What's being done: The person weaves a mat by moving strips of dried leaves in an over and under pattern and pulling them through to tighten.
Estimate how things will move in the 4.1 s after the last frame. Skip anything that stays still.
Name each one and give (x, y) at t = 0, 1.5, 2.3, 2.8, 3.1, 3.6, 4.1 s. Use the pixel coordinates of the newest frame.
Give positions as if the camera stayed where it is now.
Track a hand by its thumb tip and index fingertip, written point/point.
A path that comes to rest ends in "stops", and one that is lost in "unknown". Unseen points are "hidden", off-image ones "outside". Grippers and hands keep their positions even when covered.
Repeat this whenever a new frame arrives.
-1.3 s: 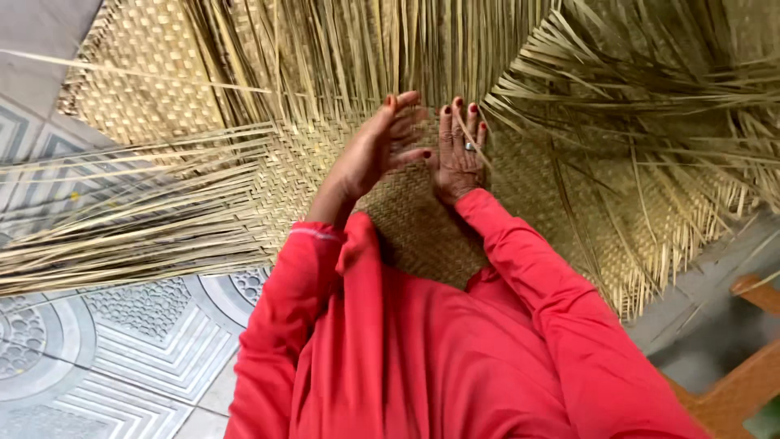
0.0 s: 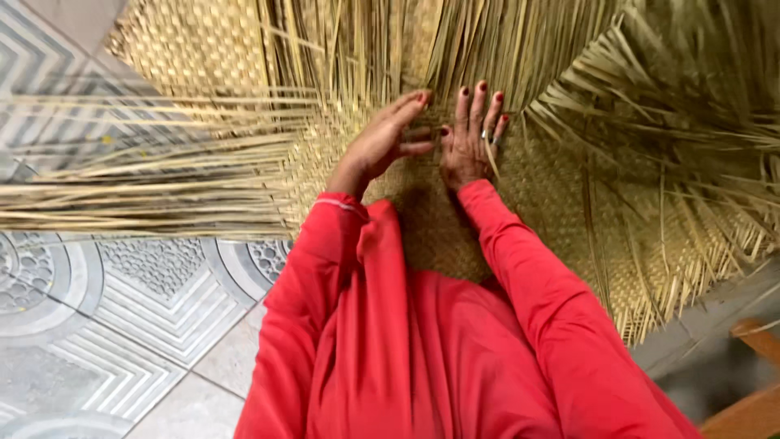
left hand: (419, 93)/(425, 90) (370, 120)/(392, 123) (354, 117)/(369, 111) (334, 87)/(350, 85) (329, 171)/(341, 162) (326, 130)/(348, 125) (301, 103)/(325, 101)
right hand: (443, 123)/(464, 88) (407, 146)/(428, 103) (406, 144)/(403, 111) stops

